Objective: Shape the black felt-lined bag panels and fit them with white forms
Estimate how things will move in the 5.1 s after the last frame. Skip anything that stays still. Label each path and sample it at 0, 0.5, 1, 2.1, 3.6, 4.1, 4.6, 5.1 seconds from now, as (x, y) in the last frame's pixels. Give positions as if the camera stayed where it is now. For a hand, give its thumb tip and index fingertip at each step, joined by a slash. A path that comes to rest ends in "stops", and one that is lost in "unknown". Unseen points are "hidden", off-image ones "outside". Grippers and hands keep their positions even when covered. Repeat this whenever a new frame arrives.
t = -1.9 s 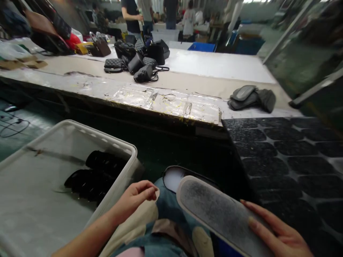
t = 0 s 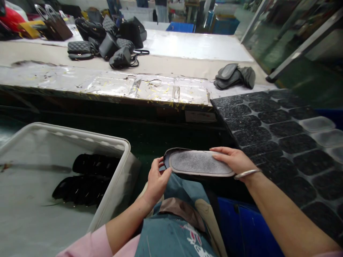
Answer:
grey oval felt-lined panel: (202, 163) (199, 160) (237, 167) (203, 169) (192, 162) stops
black bag body with white form: (197, 167) (196, 164) (195, 167) (198, 170) (189, 165) stops
left hand: (171, 167)/(165, 159) (171, 169)/(166, 158) (170, 171)/(166, 158) (172, 169)/(166, 157) (211, 187)/(218, 169) (209, 187)/(218, 171) (209, 188)/(216, 174) (219, 181)/(215, 176)
right hand: (212, 155)/(209, 151) (211, 150)/(207, 146) (256, 161)/(252, 152) (216, 161)/(213, 156) (227, 169)/(224, 151) (227, 169)/(217, 165) (229, 169)/(229, 175) (229, 169)/(228, 175)

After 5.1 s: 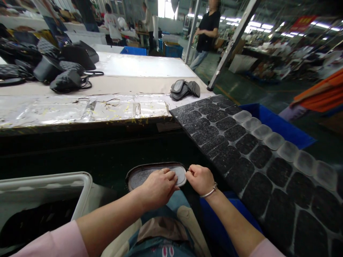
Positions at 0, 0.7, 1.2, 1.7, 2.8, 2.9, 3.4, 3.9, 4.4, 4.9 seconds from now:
grey oval felt-lined panel: (158, 178) (158, 177) (168, 178) (160, 178) (160, 180) (159, 180) (160, 179) stops
black bag body with white form: (156, 178) (156, 177) (165, 178) (160, 179) (160, 183) (160, 183) (161, 182) (162, 182) (160, 180) (160, 178)
left hand: (180, 188)/(179, 183) (177, 179)/(176, 174) (172, 162)/(182, 160) unknown
right hand: (190, 171)/(191, 176) (190, 172)/(191, 177) (189, 173)/(189, 174) (190, 172)/(189, 175) (189, 172)/(191, 177) (189, 172)/(191, 177) (189, 172)/(191, 177) (189, 171)/(190, 176) (189, 175)/(192, 184) (190, 179)/(193, 186)

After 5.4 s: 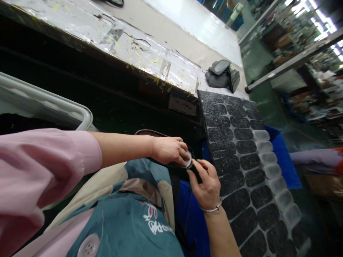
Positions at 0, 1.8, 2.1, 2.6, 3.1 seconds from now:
left hand: (180, 166)/(185, 170) (177, 169)/(183, 168) (177, 167)/(185, 167) (178, 177)/(186, 165) (173, 173)/(183, 165)
right hand: (192, 172)/(192, 162) (194, 160)/(193, 167) (200, 159)/(194, 162) (193, 156)/(184, 151) (194, 156)/(185, 153)

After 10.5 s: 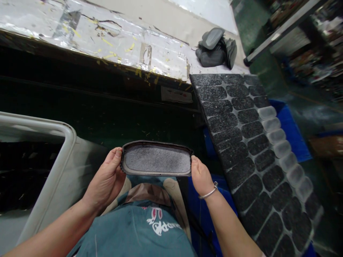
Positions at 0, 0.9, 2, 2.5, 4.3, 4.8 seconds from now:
grey oval felt-lined panel: (157, 160) (160, 161) (166, 164) (165, 163) (160, 158) (159, 159)
black bag body with white form: (157, 159) (160, 160) (166, 163) (165, 163) (160, 158) (159, 159)
right hand: (191, 157)/(185, 155) (191, 161)/(184, 163) (190, 165)/(187, 168) (189, 164)/(186, 167) (193, 162)/(181, 159) (193, 159)/(185, 160)

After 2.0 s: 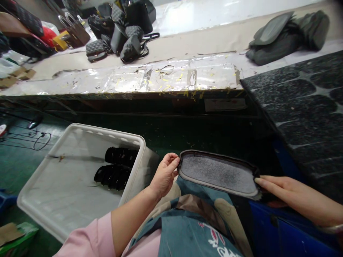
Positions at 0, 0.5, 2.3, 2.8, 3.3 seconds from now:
grey oval felt-lined panel: (218, 175) (218, 175) (211, 168) (210, 169) (215, 173)
black bag body with white form: (218, 174) (218, 174) (211, 168) (210, 169) (215, 172)
left hand: (179, 158)/(177, 158) (180, 159)/(179, 158) (181, 159)/(183, 152) stops
right hand: (253, 182)/(248, 186) (251, 181)/(246, 185) (258, 180)/(237, 175) (258, 176)/(244, 176) (256, 172)/(242, 163)

